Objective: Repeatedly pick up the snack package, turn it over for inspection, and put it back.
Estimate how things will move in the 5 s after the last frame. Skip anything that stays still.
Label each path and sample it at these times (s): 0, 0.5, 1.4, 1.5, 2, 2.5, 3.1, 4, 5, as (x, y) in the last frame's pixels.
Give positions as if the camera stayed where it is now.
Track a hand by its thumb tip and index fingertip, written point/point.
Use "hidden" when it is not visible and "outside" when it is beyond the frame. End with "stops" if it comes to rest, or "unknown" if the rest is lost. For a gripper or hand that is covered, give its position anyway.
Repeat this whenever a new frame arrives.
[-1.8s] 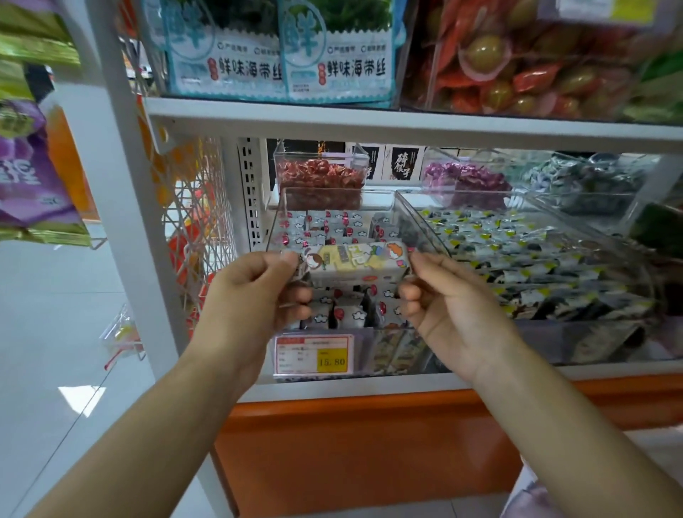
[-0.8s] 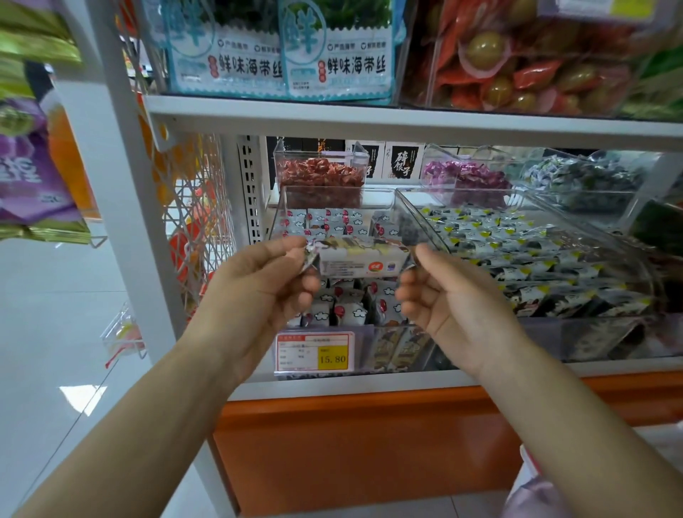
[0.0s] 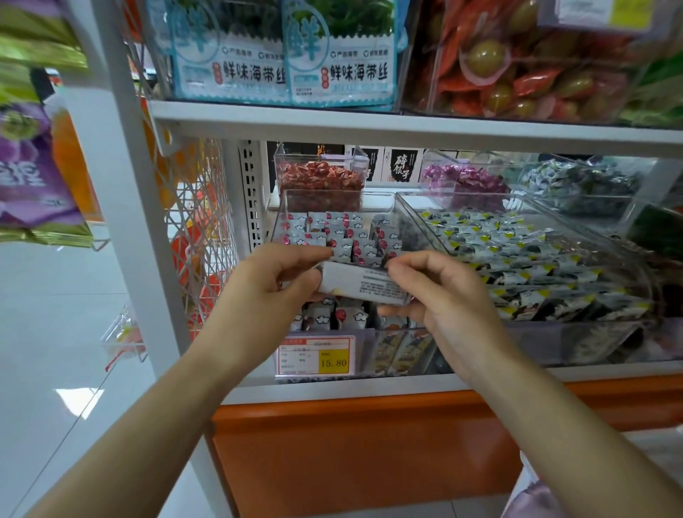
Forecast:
white and yellow cartoon snack bar: (357, 283) (358, 302) (346, 200) (333, 195) (317, 229) hidden hidden hidden hidden
white and yellow cartoon snack bar: hidden hidden hidden hidden hidden (320, 225) (360, 249) (357, 277) (353, 273)
left hand: (315, 265)/(339, 244) (331, 271)/(324, 290) (314, 260)/(294, 218) (314, 261)/(296, 218) (315, 262)/(299, 223) (313, 262)/(300, 223) (310, 251)/(299, 223) (293, 260)/(303, 253) (318, 264)/(333, 253)
right hand: (385, 270)/(383, 269) (381, 269)/(378, 281) (352, 184)/(363, 184) (336, 179)/(346, 175) (309, 218)/(316, 227) (313, 208)/(317, 205) (402, 231)/(399, 234) (407, 266)/(407, 281) (393, 270)/(393, 263)

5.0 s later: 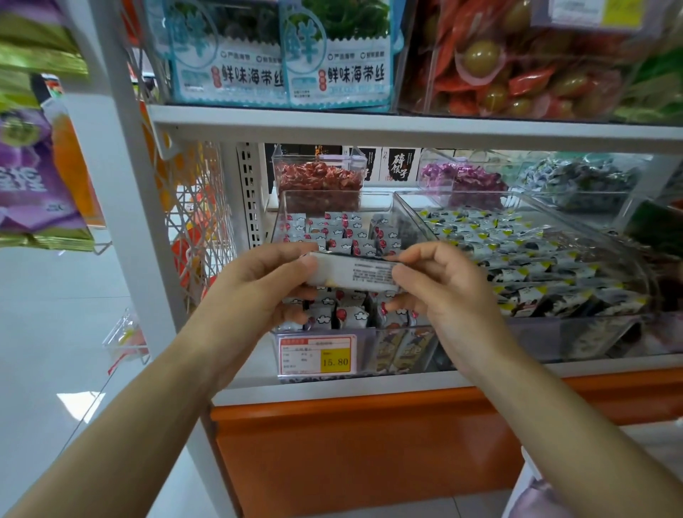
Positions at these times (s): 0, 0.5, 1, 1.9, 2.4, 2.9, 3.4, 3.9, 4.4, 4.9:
white and yellow cartoon snack bar: (353, 272) (360, 292) (344, 281) (354, 184) (324, 199) hidden hidden hidden hidden hidden
white and yellow cartoon snack bar: hidden hidden hidden hidden hidden hidden hidden (354, 316) (384, 261) (350, 256)
left hand: (319, 265)/(333, 253) (340, 285)/(338, 264) (305, 251)/(308, 277) (345, 226)/(325, 217) (347, 237)/(319, 223) (342, 251)/(326, 238) (335, 247)/(331, 245) (332, 303)/(328, 260) (335, 261)/(339, 244) (289, 247)/(309, 262)
right hand: (392, 269)/(393, 262) (391, 265)/(390, 285) (373, 291)/(363, 251) (356, 172)/(371, 174) (320, 183)/(334, 171) (321, 206)/(311, 205) (367, 243)/(357, 233) (333, 305)/(338, 307) (431, 217)/(422, 226) (404, 244)/(398, 244)

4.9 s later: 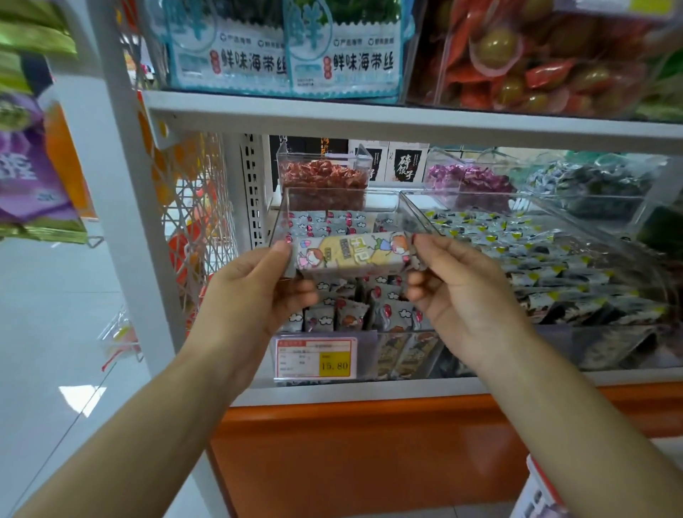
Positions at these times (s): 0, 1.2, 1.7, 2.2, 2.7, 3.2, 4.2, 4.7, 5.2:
white and yellow cartoon snack bar: (353, 254) (363, 258) (359, 270) (353, 294) (361, 277) (390, 287) hidden hidden hidden
white and yellow cartoon snack bar: hidden hidden hidden hidden hidden hidden (351, 292) (377, 250) (346, 246)
left hand: (289, 244)/(310, 260) (306, 238)/(317, 252) (319, 271)/(330, 237) (322, 268)/(312, 283) (343, 285)/(333, 261) (332, 301)/(333, 262) (320, 297)/(328, 263) (325, 270)/(314, 238) (293, 236)/(301, 246)
right hand: (410, 243)/(403, 243) (415, 256)/(404, 237) (392, 260)/(385, 248) (377, 265)/(375, 278) (386, 254)/(381, 247) (402, 250)/(403, 256) (358, 272)/(352, 269) (426, 210)/(416, 219) (400, 238)/(396, 244)

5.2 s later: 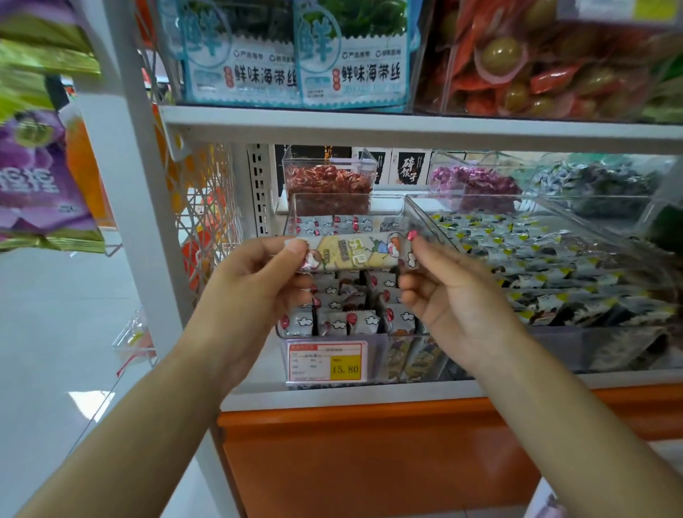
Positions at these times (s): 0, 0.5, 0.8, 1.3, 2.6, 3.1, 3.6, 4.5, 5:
white and yellow cartoon snack bar: (355, 252) (350, 254) (350, 255) (351, 255) (351, 289) (405, 243) (379, 263) (355, 306) hidden
left hand: (304, 243)/(311, 252) (297, 253)/(312, 241) (294, 248)/(320, 240) (301, 246)/(321, 261) (323, 258)/(336, 272) (340, 274)/(336, 234) (355, 322)/(349, 285) (352, 319)/(339, 287) (350, 318)/(338, 281)
right hand: (408, 243)/(405, 249) (417, 246)/(408, 255) (415, 252)/(412, 259) (409, 251)/(395, 228) (377, 260)/(374, 268) (421, 232)/(428, 223) (380, 238)/(391, 212) (352, 296)/(344, 292) (343, 319)/(343, 296)

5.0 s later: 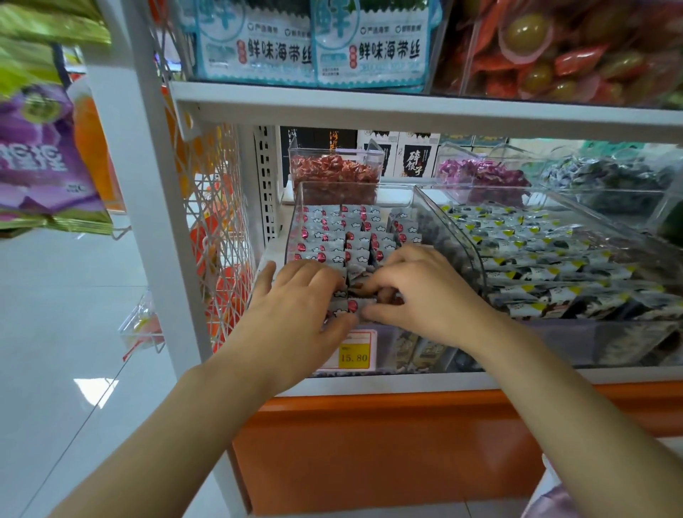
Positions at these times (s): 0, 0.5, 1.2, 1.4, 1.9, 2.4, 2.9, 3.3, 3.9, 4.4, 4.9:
white and yellow cartoon snack bar: hidden (368, 288) (368, 237) (360, 246) (375, 239) (378, 234) (373, 234) (369, 252) (367, 277) (370, 278) (371, 240)
left hand: (360, 306)/(348, 270) (349, 287)/(345, 256) (321, 243)/(327, 227) (314, 241)/(316, 225) (314, 238)/(319, 233) (313, 240)/(326, 247) (323, 242)/(339, 221) (330, 250)/(336, 215) (341, 246)/(331, 269) (352, 280)/(344, 263) (334, 240)/(339, 234)
right hand: (352, 307)/(352, 284) (351, 274)/(357, 263) (420, 216)/(413, 212) (418, 223)/(411, 228) (430, 222)/(426, 236) (442, 216)/(427, 210) (433, 217)/(424, 236) (399, 240)/(400, 237) (393, 243)/(395, 261) (395, 244)/(394, 265) (402, 244)/(403, 211)

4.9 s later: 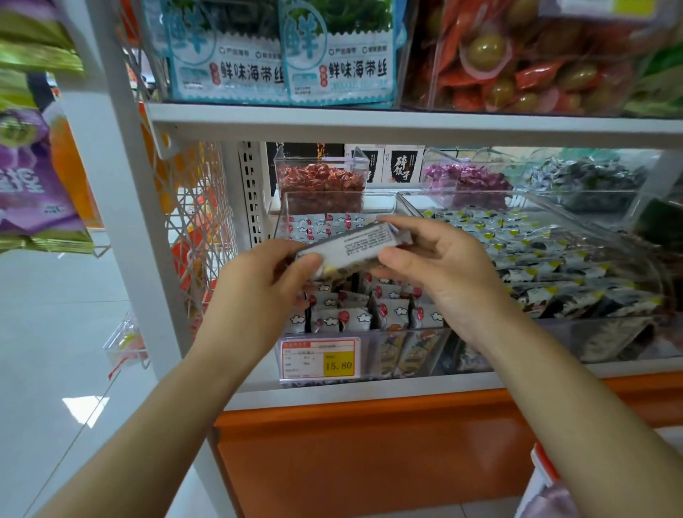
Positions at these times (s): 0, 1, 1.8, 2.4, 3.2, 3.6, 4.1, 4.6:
white and yellow cartoon snack bar: (350, 250) (351, 286) hidden hidden hidden hidden hidden hidden
white and yellow cartoon snack bar: hidden hidden (352, 247) (359, 253) (341, 255) (340, 254) (354, 264) (354, 271)
left hand: (314, 251)/(319, 245) (352, 320)/(327, 262) (325, 282)/(317, 238) (303, 256)/(321, 260) (285, 250)/(279, 263) (279, 247)/(279, 261) (307, 260)/(304, 250) (323, 270)/(327, 232)
right hand: (379, 252)/(380, 221) (352, 265)/(331, 272) (363, 212)/(365, 214) (408, 236)/(399, 237) (401, 254)/(405, 259) (393, 250)/(404, 249) (403, 238)/(394, 238) (380, 256)/(376, 249)

